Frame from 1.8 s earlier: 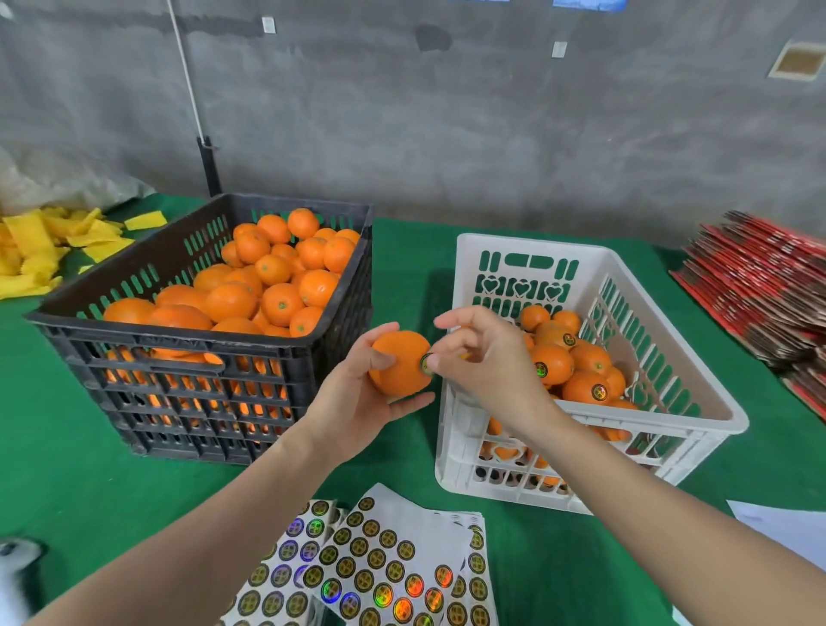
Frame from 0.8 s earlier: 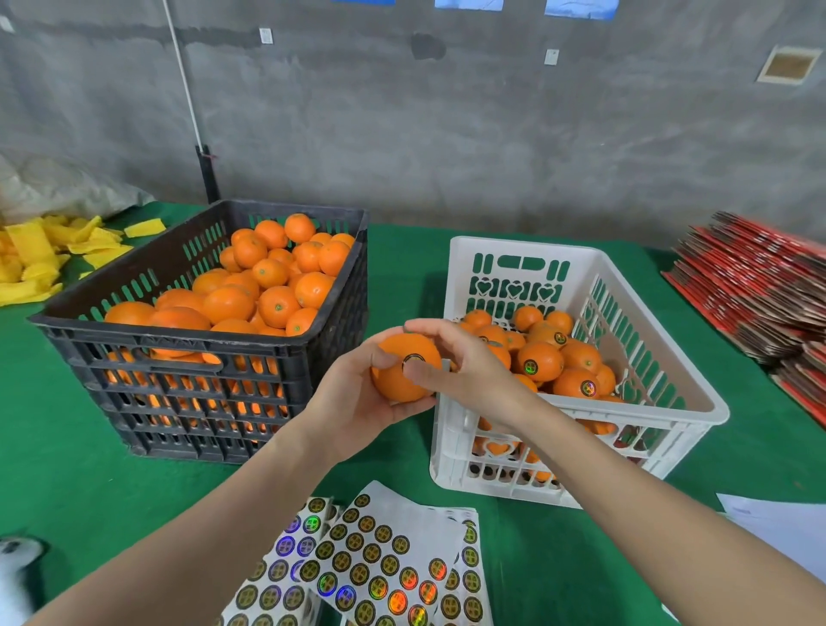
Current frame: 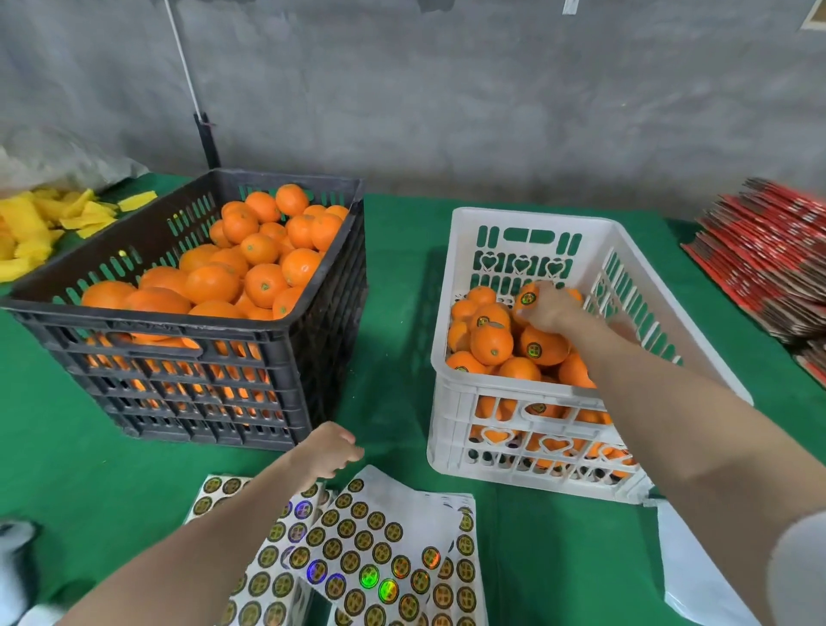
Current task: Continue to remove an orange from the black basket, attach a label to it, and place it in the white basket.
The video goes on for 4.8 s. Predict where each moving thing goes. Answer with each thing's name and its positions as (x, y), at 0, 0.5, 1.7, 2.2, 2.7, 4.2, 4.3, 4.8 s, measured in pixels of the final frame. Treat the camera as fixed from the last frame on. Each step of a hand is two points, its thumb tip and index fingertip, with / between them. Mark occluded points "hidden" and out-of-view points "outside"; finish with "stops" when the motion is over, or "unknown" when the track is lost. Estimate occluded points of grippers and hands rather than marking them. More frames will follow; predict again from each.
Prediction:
orange: hidden hidden hidden hidden (241, 286) (390, 359) (394, 357) (406, 346)
partly used sticker sheet: (377, 545) (374, 542) (358, 548) (376, 551) (389, 555) stops
round holographic sticker: hidden hidden (359, 395) (355, 375) (351, 351) (387, 364) (392, 363) (414, 350)
left hand: (357, 453)/(352, 444) (367, 490)/(361, 468) (331, 465)/(347, 468) (227, 283)/(214, 275) (239, 278)/(239, 268) (376, 366)/(390, 340) (385, 366)/(392, 342) (400, 350)/(404, 334)
right hand: (516, 312)/(540, 288) (375, 426)/(365, 418) (350, 449)/(356, 404) (371, 448)/(367, 399) (358, 370)/(348, 355) (385, 354)/(387, 363) (385, 356)/(390, 362) (405, 345)/(411, 357)

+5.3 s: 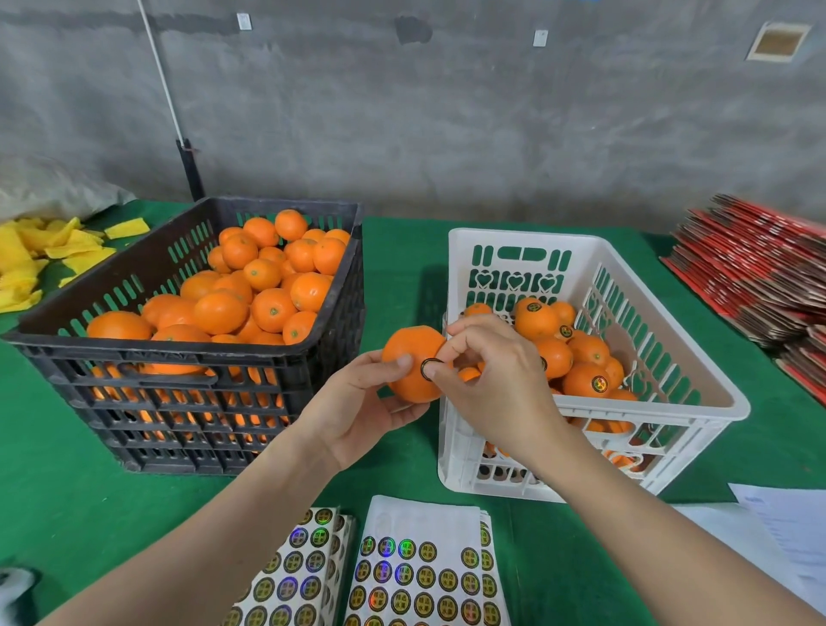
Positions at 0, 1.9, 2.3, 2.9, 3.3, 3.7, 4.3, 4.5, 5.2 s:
orange: (416, 364) (480, 306) stops
orange: hidden hidden (360, 371) (312, 404) (277, 403) (276, 406) (277, 414) (318, 424) (365, 418)
partly used sticker sheet: (416, 570) (419, 575) (403, 566) (331, 498) (316, 493) (293, 503) (337, 487) (396, 563) outside
right hand: (419, 365)/(437, 345) (401, 512)/(416, 509) (397, 486)/(402, 491) (413, 437)/(397, 420) (383, 445)/(368, 427) (389, 446)/(384, 435) (406, 441)/(394, 373) (385, 451)/(380, 426) (365, 565)/(367, 562)

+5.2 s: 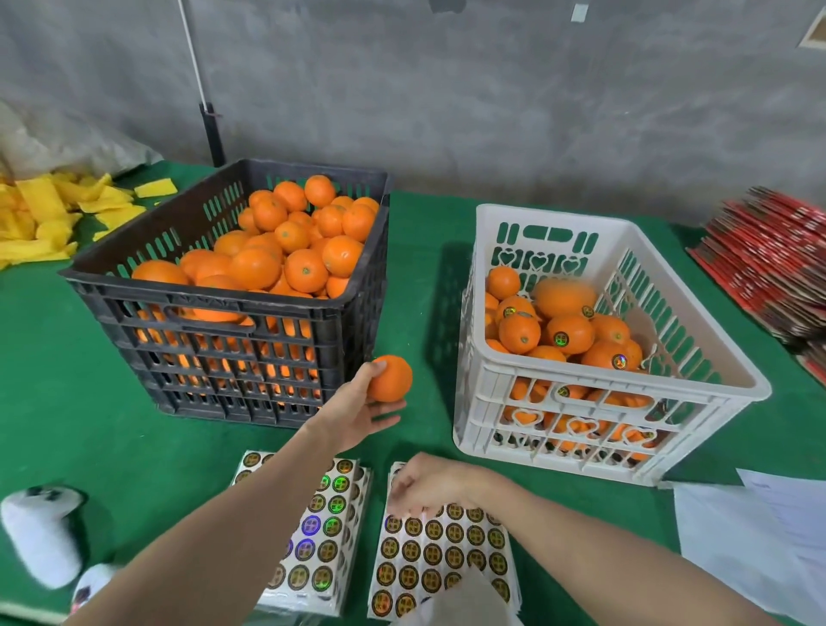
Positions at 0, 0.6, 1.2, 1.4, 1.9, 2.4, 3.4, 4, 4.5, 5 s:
orange: (388, 378) (393, 380) (394, 413) (395, 422) (397, 431) (385, 398) (405, 364) (398, 373) (392, 389) (408, 379)
partly used sticker sheet: (458, 607) (458, 607) (458, 607) (458, 607) outside (412, 536) (391, 444) (367, 473) (412, 463) (386, 434)
left hand: (387, 365)/(385, 375) (391, 365)/(393, 376) (393, 401)/(399, 408) (394, 411)/(399, 416) (395, 416)/(401, 426) (377, 376)/(413, 413) (407, 350)/(428, 360) (399, 354)/(421, 369) (397, 376)/(418, 390) (409, 361)/(431, 378)
right hand: (384, 509)/(385, 508) (381, 524)/(367, 518) (435, 521)/(426, 515) (441, 545)/(438, 537) (453, 577)/(456, 559) (446, 427)/(446, 438) (435, 385)/(425, 376) (430, 406)/(431, 397) (457, 415)/(435, 397) (449, 416)/(438, 402)

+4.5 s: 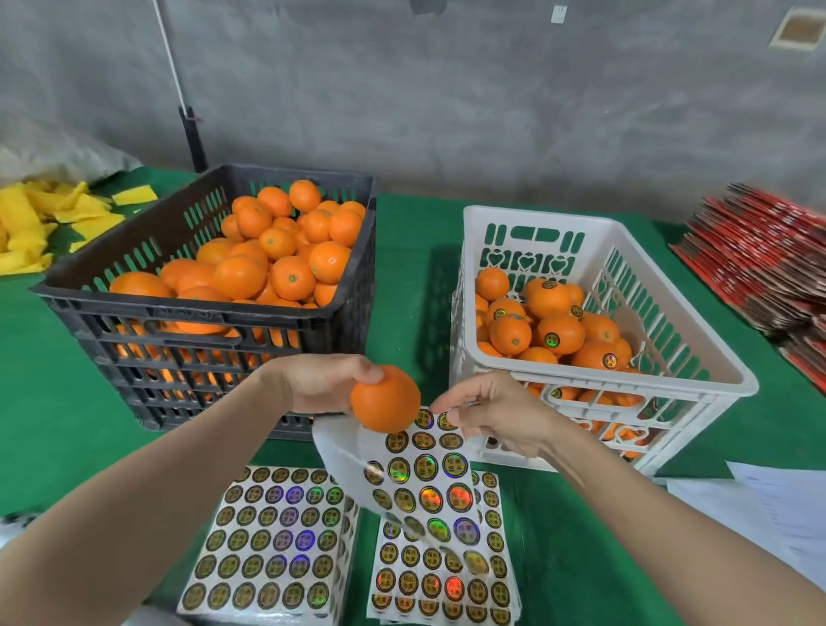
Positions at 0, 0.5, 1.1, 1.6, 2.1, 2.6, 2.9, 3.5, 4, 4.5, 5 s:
orange: (385, 399) (400, 388) (395, 375) (406, 361) (402, 345) (424, 354) (428, 346) (525, 274) hidden hidden hidden
partly used sticker sheet: (407, 475) (379, 447) (385, 442) (391, 430) (379, 410) (401, 417) (400, 410) (439, 337) (439, 329) (400, 382) (358, 434)
round holographic sticker: hidden hidden (443, 309) (450, 314) (456, 318) (437, 351) (438, 345) (528, 269) hidden hidden hidden
round holographic sticker: hidden hidden hidden hidden hidden hidden hidden hidden hidden (447, 329) (410, 349)
left hand: (389, 387)/(411, 398) (401, 371)/(424, 385) (402, 345)/(414, 371) (385, 328)/(421, 370) (405, 340)/(410, 367) (438, 366)/(434, 378) (440, 351)/(434, 365) (430, 299)/(440, 276) (432, 313)/(446, 289) (435, 345)/(442, 348) (390, 386)/(412, 395)
right hand: (451, 422)/(429, 404) (443, 424)/(432, 410) (436, 371)/(445, 316) (398, 368)/(451, 285) (457, 318)/(456, 314) (434, 336)/(433, 337) (433, 327)/(466, 281) (512, 280)/(533, 257) (476, 219)/(468, 213) (442, 324)/(420, 317) (418, 352)/(412, 338)

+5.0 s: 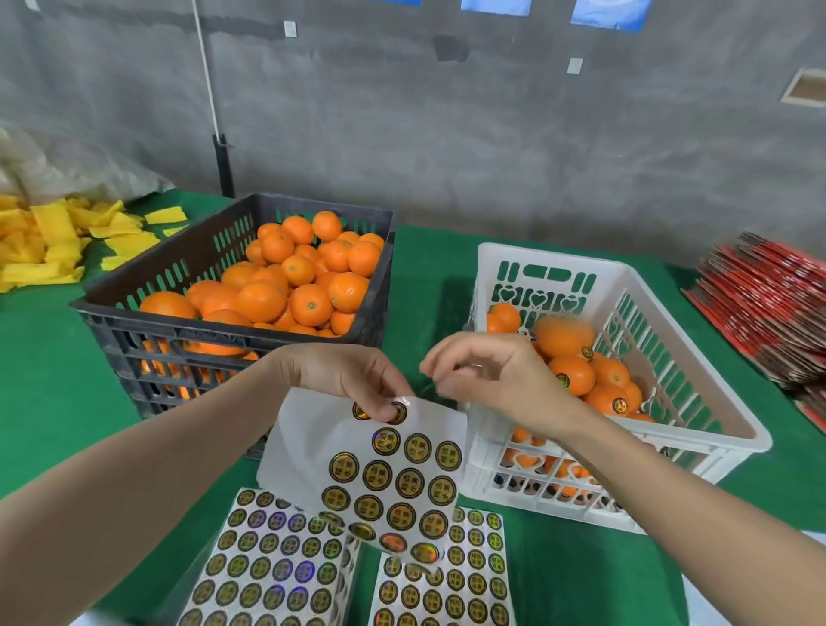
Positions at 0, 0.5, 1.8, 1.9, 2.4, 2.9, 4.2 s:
orange: hidden (309, 307) (425, 347) (431, 347) (444, 347) (446, 353) hidden
partly used sticker sheet: (370, 467) (373, 454) (475, 492) (478, 482) (478, 471) (487, 491) (532, 361)
round holographic sticker: (425, 386) (413, 359) (446, 367) (452, 363) (467, 357) (462, 364) hidden
left hand: (404, 422)/(423, 431) (320, 291)/(326, 248) (419, 293)/(452, 344) (444, 316)/(455, 344) (468, 357)/(466, 328) (476, 375)/(462, 335) (528, 270)/(519, 304)
right hand: (432, 389)/(427, 375) (415, 427)/(411, 359) (452, 365)/(450, 362) (459, 363)/(457, 360) (469, 348)/(465, 354) (463, 360)/(483, 329) (565, 344)/(571, 319)

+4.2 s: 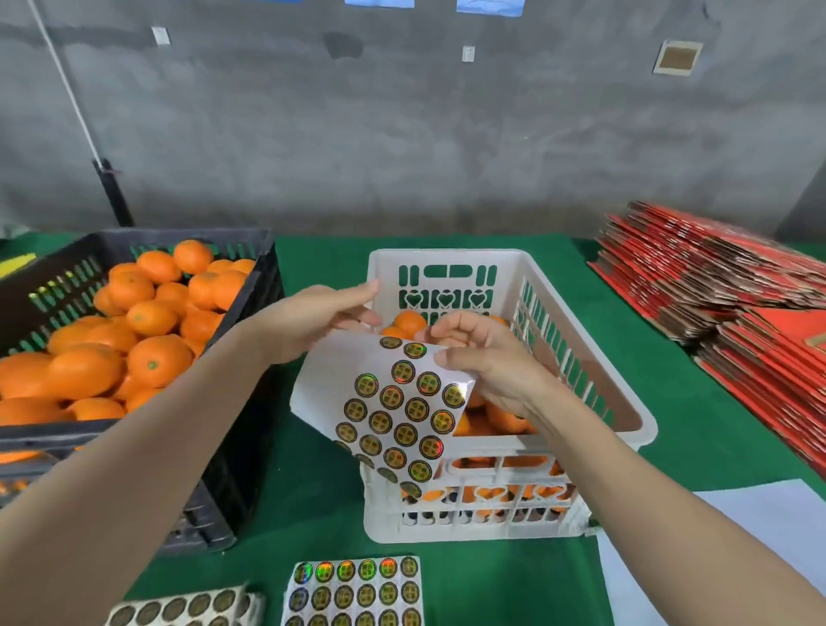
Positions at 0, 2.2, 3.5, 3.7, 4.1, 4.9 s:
orange: hidden hidden (60, 310) (41, 382) (153, 450) (264, 439)
partly used sticker sheet: (385, 403) (222, 529) outside outside stops
round holographic sticker: hidden hidden (314, 496) (254, 480) (246, 421) (308, 425)
left hand: (381, 288)/(386, 326) (193, 480)/(222, 458) (130, 305)/(136, 259) (114, 360)/(168, 307) (188, 438)/(260, 372) (285, 398)/(323, 391)
right hand: (436, 365)/(432, 339) (213, 474)/(187, 457) (325, 561)/(299, 495) (264, 495)/(239, 485) (255, 413)/(231, 408) (269, 447)/(313, 338)

